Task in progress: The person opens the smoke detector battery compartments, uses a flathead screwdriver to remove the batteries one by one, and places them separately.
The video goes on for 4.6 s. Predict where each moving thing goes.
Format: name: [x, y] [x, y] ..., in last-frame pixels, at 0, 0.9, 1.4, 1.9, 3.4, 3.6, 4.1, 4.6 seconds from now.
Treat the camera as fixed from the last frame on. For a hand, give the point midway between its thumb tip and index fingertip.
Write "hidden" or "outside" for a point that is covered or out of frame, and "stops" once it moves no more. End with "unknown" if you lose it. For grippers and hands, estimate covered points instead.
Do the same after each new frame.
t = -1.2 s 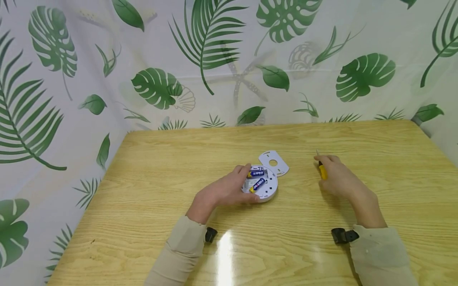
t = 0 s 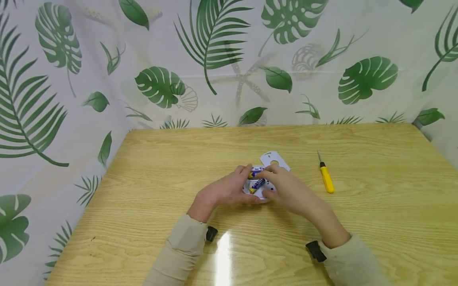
blue and yellow battery: [258, 185] [262, 189] [275, 169] [313, 170] [305, 177] stops
right hand: [263, 182] [266, 186] [278, 171] [306, 170] [296, 171] [278, 171] [261, 179] [260, 181]

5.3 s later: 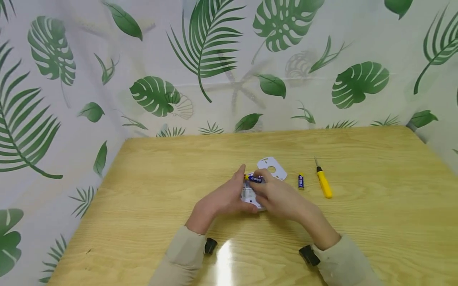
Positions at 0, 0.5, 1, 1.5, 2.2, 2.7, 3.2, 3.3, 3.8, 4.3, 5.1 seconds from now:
white mounting plate: [272, 168] [272, 168] [272, 168] [272, 168] [272, 168] [272, 168] [272, 168] [272, 168] [270, 169] [274, 172] [278, 177]
blue and yellow battery: [301, 182] [301, 182] [301, 182] [301, 182] hidden hidden [306, 170] [306, 170] [310, 174] stops
blue and yellow battery: [255, 179] [277, 155] [301, 173] [300, 173] [297, 170] [295, 168] [298, 169] stops
right hand: [257, 185] [277, 168] [299, 181] [298, 182] [296, 181] [296, 178] [298, 178] [298, 178] [278, 183] [278, 184] [284, 179]

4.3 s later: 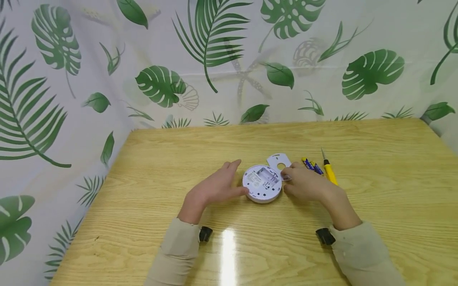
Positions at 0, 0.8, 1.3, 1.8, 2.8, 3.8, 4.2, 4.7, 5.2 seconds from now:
white mounting plate: [280, 164] [284, 170] [283, 172] [289, 162] [266, 178] stops
left hand: [252, 172] [257, 180] [259, 178] [258, 179] [258, 181] [260, 177] [260, 178] [260, 176] [257, 172]
right hand: [284, 178] [290, 173] [281, 167] [296, 158] [281, 175] [275, 175] [273, 173] [273, 176] [276, 171]

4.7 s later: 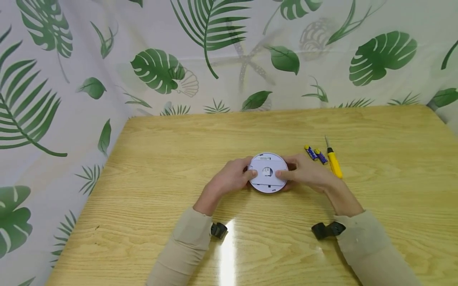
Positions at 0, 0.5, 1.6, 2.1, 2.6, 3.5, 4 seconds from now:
round white smoke detector: [268, 174] [267, 171] [267, 160] [266, 161] [268, 164] [262, 169] [266, 170]
right hand: [276, 167] [279, 162] [278, 153] [279, 155] [278, 154] [274, 168] [278, 168]

